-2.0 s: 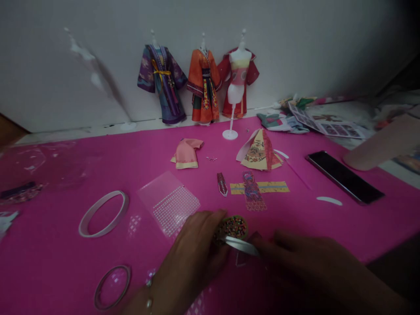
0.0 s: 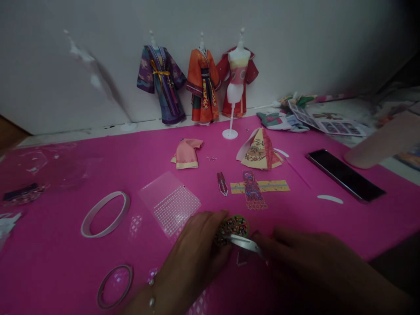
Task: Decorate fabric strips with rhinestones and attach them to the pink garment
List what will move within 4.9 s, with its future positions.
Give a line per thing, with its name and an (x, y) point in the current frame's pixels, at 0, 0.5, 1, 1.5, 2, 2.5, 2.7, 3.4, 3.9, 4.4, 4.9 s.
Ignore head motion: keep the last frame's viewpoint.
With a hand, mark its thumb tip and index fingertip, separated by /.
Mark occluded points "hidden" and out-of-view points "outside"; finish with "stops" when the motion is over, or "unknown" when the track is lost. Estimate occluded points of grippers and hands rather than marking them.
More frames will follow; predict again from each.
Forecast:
red-handled scissors: (261, 251) (262, 251) (275, 248) (293, 261) (296, 268) (296, 266) (295, 267) (294, 267) (293, 265) (296, 261) (288, 249)
left hand: (223, 241)/(228, 214) (222, 241)/(228, 214) (222, 235)/(228, 212) (224, 240)/(234, 222) (245, 271)/(262, 264) (242, 272)/(262, 259) (240, 272)/(261, 261) (239, 274)/(261, 262) (240, 274)/(261, 262) (239, 277)/(262, 265) (224, 242)/(241, 229)
right hand: (280, 257)/(255, 246) (281, 254)/(255, 246) (303, 265)/(279, 259) (318, 279)/(292, 267) (323, 292)/(293, 273) (320, 281)/(297, 276) (321, 281)/(298, 277) (325, 283)/(304, 286) (323, 282)/(299, 276) (318, 281)/(293, 263) (305, 268)/(289, 262)

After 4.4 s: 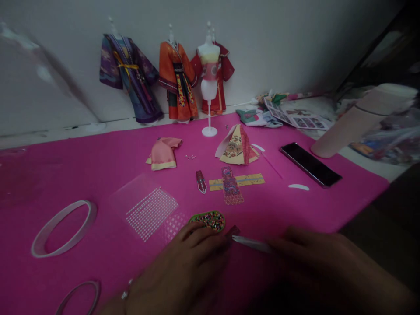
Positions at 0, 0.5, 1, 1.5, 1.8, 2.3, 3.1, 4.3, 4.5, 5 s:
red-handled scissors: (270, 249) (263, 239) (261, 238) (262, 239) (262, 239) (271, 233) (243, 244) (241, 243) (241, 242) (269, 253)
left hand: (216, 275)/(237, 259) (200, 243)/(215, 227) (195, 236)/(206, 217) (202, 236)/(199, 213) (205, 238)/(199, 214) (203, 237)/(197, 215) (204, 243)/(202, 218) (205, 246)/(203, 218) (203, 243)/(202, 216) (196, 232)/(201, 213)
right hand: (288, 265)/(267, 252) (278, 255)/(264, 252) (279, 257)/(261, 247) (278, 257)/(258, 239) (278, 258)/(259, 240) (290, 260)/(272, 237) (274, 259)/(249, 250) (268, 254)/(243, 247) (271, 253)/(248, 248) (289, 265)/(268, 255)

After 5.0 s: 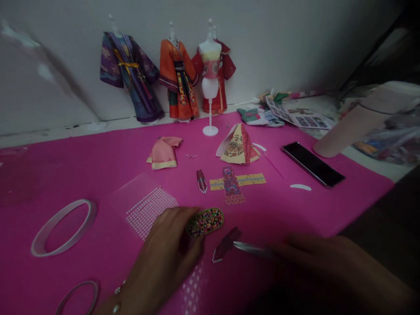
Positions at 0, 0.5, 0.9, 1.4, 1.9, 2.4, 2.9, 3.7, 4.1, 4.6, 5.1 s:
green oval tray of colorful beads: (205, 222) (207, 221) (208, 220) (208, 220) (208, 220) (208, 225) (213, 230) stops
red-handled scissors: (270, 254) (270, 257) (270, 256) (270, 256) (275, 253) (268, 249) (272, 250) (269, 247) (271, 241) (262, 237) (257, 233)
left hand: (197, 232)/(202, 213) (198, 236)/(206, 217) (216, 263)/(230, 262) (226, 270)/(225, 280) (212, 257)/(230, 257) (198, 236)/(207, 214) (204, 239)/(205, 214) (204, 244)/(205, 219) (203, 240)/(199, 214) stops
right hand: (291, 267)/(269, 256) (291, 264)/(272, 261) (293, 268)/(273, 267) (290, 270)/(273, 264) (292, 269)/(270, 254) (286, 269)/(263, 247) (291, 270)/(268, 249) (290, 267)/(265, 246) (292, 260)/(269, 241) (286, 255)/(260, 241) (280, 250)/(260, 247)

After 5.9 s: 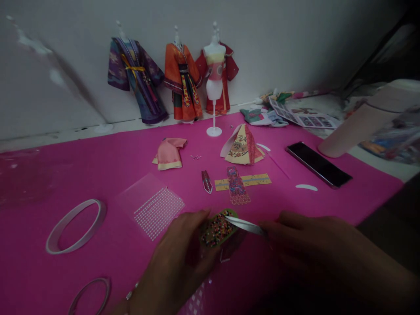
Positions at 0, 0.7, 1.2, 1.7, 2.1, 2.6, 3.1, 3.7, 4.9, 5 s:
green oval tray of colorful beads: (219, 228) (218, 228) (212, 222) stops
red-handled scissors: (263, 232) (262, 231) (280, 252) (278, 255) (277, 254) (277, 254) (278, 253) (277, 254) (284, 207) (283, 209)
left hand: (211, 242)/(209, 215) (211, 240)/(210, 214) (205, 231)/(209, 211) (209, 235)/(213, 216) (229, 265)/(247, 267) (232, 271)/(242, 273) (229, 271)/(236, 274) (230, 273)/(238, 273) (216, 260)/(225, 272) (222, 270)/(228, 283)
right hand: (282, 245)/(262, 240) (284, 243)/(264, 240) (301, 268)/(277, 253) (301, 269)/(274, 257) (300, 265)/(274, 259) (294, 265)/(277, 261) (296, 264)/(278, 264) (296, 263)/(276, 260) (292, 220)/(284, 209) (290, 218)/(280, 208)

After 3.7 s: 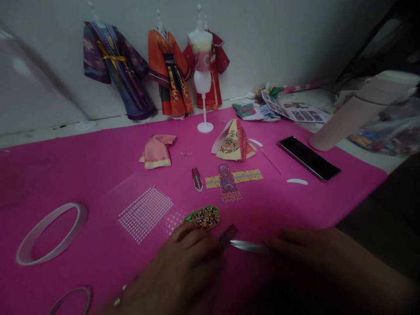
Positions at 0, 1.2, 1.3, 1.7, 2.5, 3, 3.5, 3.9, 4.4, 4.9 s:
red-handled scissors: (268, 250) (275, 202) (275, 205) (268, 206) (271, 211) stops
left hand: (220, 273)/(228, 273) (204, 262)/(213, 275) (210, 273)/(217, 286) (218, 292)/(217, 301) (205, 279)/(218, 290) (218, 305)/(245, 306) (183, 245)/(198, 244) (159, 221)/(172, 218) (170, 210)/(180, 204) (192, 238)/(204, 225)
right hand: (286, 258)/(266, 256) (283, 216)/(275, 205) (281, 214)/(272, 204) (274, 216)/(268, 212) (238, 224)/(231, 224) (224, 216)/(221, 216) (232, 213)/(224, 211) (237, 224)/(222, 214) (234, 232)/(212, 226) (236, 229)/(215, 226)

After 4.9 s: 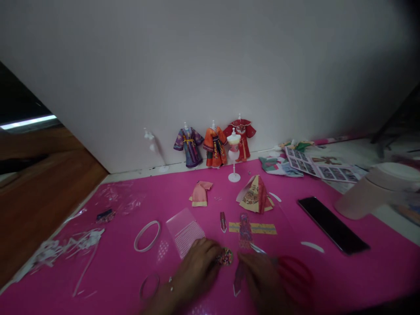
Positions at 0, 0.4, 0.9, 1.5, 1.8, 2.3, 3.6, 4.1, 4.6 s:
maroon pointed fabric strip with rhinestones: (223, 222) (223, 222) (223, 224) (223, 226) (223, 225) hidden (224, 225) (223, 219) (222, 233)
left hand: (218, 264)/(227, 257) (212, 222)/(216, 219) (217, 224)/(222, 216) (219, 227)/(224, 218) (221, 228)/(224, 216) (221, 230)/(224, 217) (223, 231)/(227, 227) (222, 221)/(228, 221) (219, 240)/(231, 236)
right hand: (248, 269)/(233, 260) (246, 273)/(235, 266) (224, 219)/(223, 219) (221, 220)/(223, 215) (221, 220)/(223, 215) (219, 222)/(222, 221) (227, 221)/(230, 220) (233, 214)/(238, 215) (243, 224)/(249, 226)

